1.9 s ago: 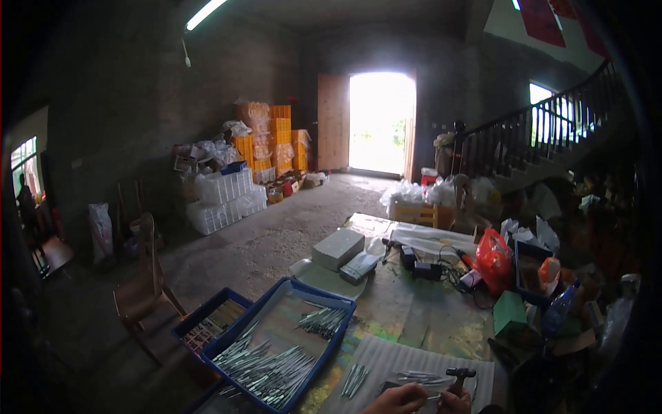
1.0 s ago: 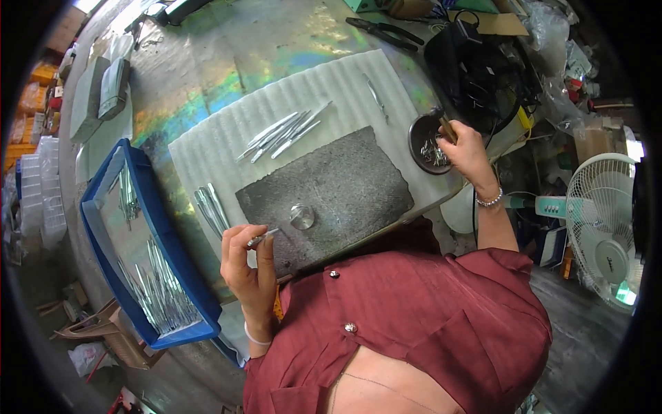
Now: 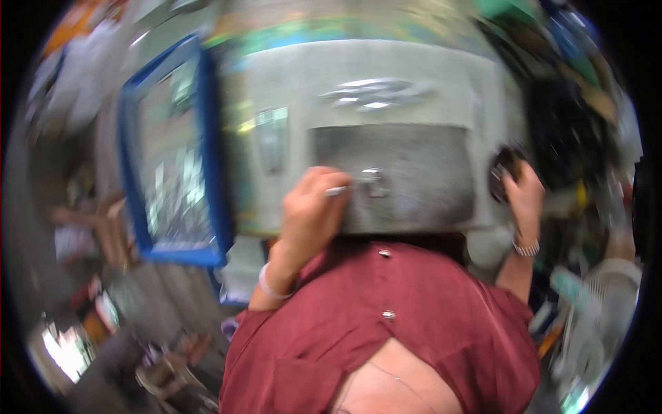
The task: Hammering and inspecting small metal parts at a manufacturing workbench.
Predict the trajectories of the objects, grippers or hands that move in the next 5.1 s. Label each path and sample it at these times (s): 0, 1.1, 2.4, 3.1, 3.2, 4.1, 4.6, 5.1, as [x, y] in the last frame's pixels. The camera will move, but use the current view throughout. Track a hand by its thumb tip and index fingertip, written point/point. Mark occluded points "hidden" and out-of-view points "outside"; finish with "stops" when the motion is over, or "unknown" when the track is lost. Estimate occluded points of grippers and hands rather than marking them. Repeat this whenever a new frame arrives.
ball-peen hammer with wooden handle: [511, 162] [529, 154] [428, 173] [418, 172] [414, 168] [433, 161] [428, 162] [426, 161]
slim silver metal rod: [339, 189] [312, 177] [351, 182] [343, 187] [341, 188] [337, 179] stops
left hand: [342, 190]/[346, 183] [345, 194]/[345, 179] [356, 181]/[370, 183] [351, 185]/[366, 187] [347, 185]/[362, 187] [370, 188]/[370, 185] stops
right hand: [510, 175]/[517, 171] [508, 171]/[510, 162] [386, 204]/[397, 188] [387, 202]/[396, 183] [388, 204]/[396, 183] [418, 184]/[419, 169] stops

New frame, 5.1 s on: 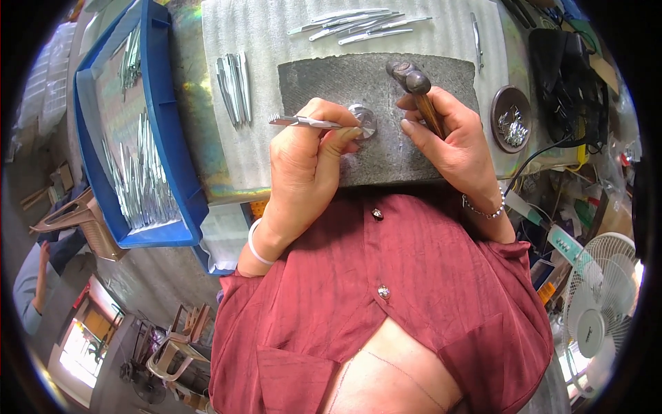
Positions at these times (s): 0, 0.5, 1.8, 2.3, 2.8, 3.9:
ball-peen hammer with wooden handle: [419, 94] [417, 94] [468, 202] [489, 147] [498, 210] [449, 109]
slim silver metal rod: [313, 123] [310, 122] [386, 156] [396, 147] [395, 142] [280, 119]
left hand: [350, 126]/[350, 127] [351, 126]/[351, 127] [371, 151]/[373, 136] [369, 143]/[369, 137] [368, 140]/[368, 134] [332, 139]/[343, 136]
right hand: [407, 124]/[407, 106] [406, 124]/[407, 106] [397, 195]/[401, 172] [483, 214]/[487, 128] [489, 222]/[486, 186] [470, 147]/[468, 104]

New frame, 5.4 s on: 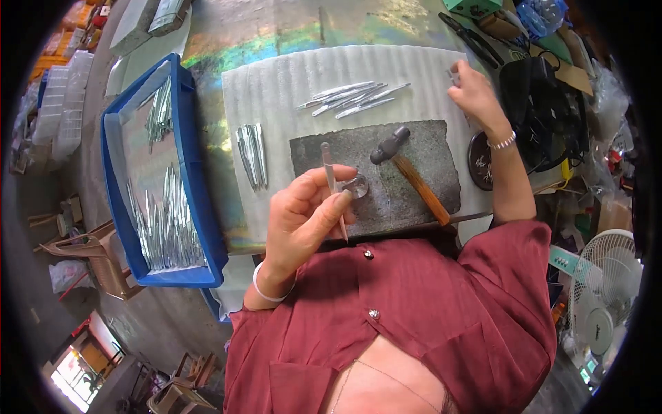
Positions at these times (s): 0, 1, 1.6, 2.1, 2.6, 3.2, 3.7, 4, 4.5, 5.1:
slim silver metal rod: [333, 188] [368, 202] [369, 210] [370, 220] hidden hidden hidden hidden hidden [330, 195]
silver drafting compass: [455, 80] [380, 189] [383, 194] [388, 206] [373, 234] [375, 221] [382, 217] [383, 220] [391, 230] [456, 96]
left hand: [342, 194]/[353, 182] [368, 212]/[367, 201] [373, 219]/[370, 208] [377, 226]/[371, 218] [371, 224]/[364, 221] [374, 199]/[370, 203] [387, 194]/[377, 197] [384, 195]/[377, 199] [395, 213]/[388, 210] [325, 191]/[319, 185]
right hand: [454, 83]/[455, 70] [369, 202]/[377, 188] [371, 207]/[379, 192] [375, 214]/[383, 200] [374, 193]/[383, 202] [373, 168]/[380, 179] [384, 161]/[389, 174] [385, 163]/[390, 176] [396, 174]/[399, 190] [449, 64]/[453, 66]

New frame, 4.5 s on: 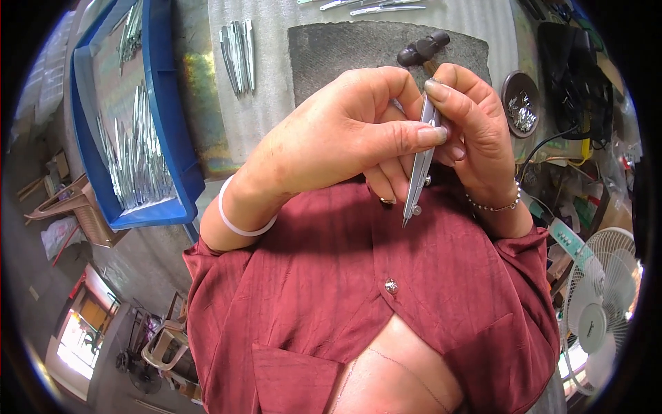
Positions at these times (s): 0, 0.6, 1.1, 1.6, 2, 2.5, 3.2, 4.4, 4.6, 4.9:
slim silver metal rod: hidden [348, 92] [388, 129] [401, 144] [390, 156] [382, 142] [373, 139] [371, 117] [333, 102] [280, 96]
silver drafting compass: [422, 157] [497, 32] [499, 27] stops
left hand: [439, 132]/[425, 127] [342, 85]/[333, 75] [358, 113]/[349, 104] [391, 169]/[382, 155] [392, 166]/[379, 161] [384, 147]/[378, 141] [386, 153]/[370, 137] [355, 133]/[360, 122] [313, 118]/[325, 98] [257, 107]/[272, 86]
right hand: [442, 81]/[442, 104] outside/[497, 2] [431, 146]/[415, 118] [401, 140]/[392, 133] [393, 122]/[387, 123] [381, 106]/[368, 103] [375, 111]/[352, 111] [381, 87]/[368, 90] [379, 85]/[366, 79] [364, 125]/[346, 90]

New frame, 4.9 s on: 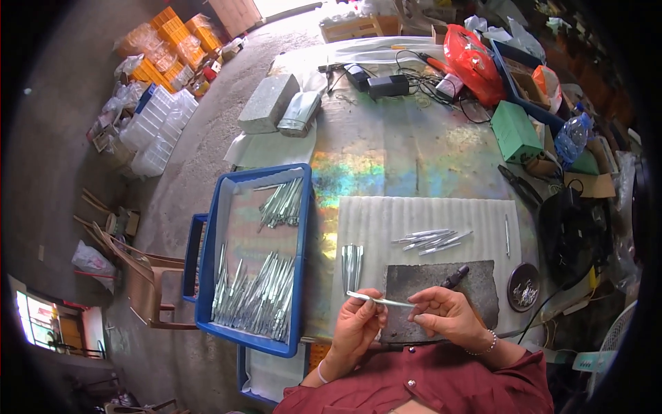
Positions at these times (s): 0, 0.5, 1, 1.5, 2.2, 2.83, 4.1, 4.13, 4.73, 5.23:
ball-peen hammer with wooden handle: [455, 278] [455, 278] [455, 278] [455, 278] [455, 278] [455, 278] [455, 278] [455, 278] [459, 291] [539, 273]
slim silver metal rod: [381, 301] [410, 320] [414, 316] [410, 312] [404, 304] [348, 258] hidden hidden hidden hidden
left hand: [369, 304]/[377, 295] [399, 327]/[399, 319] [411, 323]/[412, 311] [413, 319]/[413, 307] [392, 316]/[395, 307] [353, 258]/[347, 252] [359, 291]/[355, 290] [364, 287]/[360, 285] [412, 239]/[408, 232] [395, 252]/[393, 249]
right hand: [419, 320]/[412, 302] [424, 302]/[415, 302] [415, 297]/[408, 302] [410, 292]/[401, 297] [412, 294]/[400, 295] [429, 313]/[424, 301] [454, 317]/[453, 297] [459, 314]/[459, 292] [473, 312]/[473, 292] [533, 284]/[535, 280]

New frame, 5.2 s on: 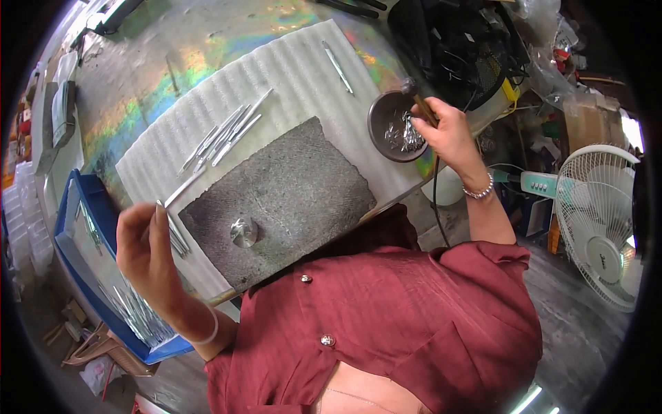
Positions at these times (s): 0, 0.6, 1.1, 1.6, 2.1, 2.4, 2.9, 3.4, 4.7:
ball-peen hammer with wooden handle: [421, 101] [385, 93] [361, 117] [253, 194] [264, 195] [267, 200] [248, 198] [284, 170] [257, 242]
slim silver metal rod: [182, 189] [204, 272] [200, 266] [213, 249] [216, 249] [221, 249] [206, 261] [201, 256] [266, 251]
left hand: [159, 213]/[155, 210] [203, 272]/[197, 270] [228, 263]/[224, 250] [223, 256]/[233, 244] [217, 251]/[230, 243] [218, 246]/[231, 246] [208, 257]/[219, 252] [232, 250]/[228, 243] [252, 251]/[248, 238]
right hand: [417, 119]/[419, 111] [398, 109]/[403, 102] [354, 162]/[352, 155] [258, 243]/[260, 240] [259, 247]/[256, 235] [254, 252]/[252, 235] [255, 246]/[241, 211] [285, 209]/[279, 195] [269, 272]/[245, 250]

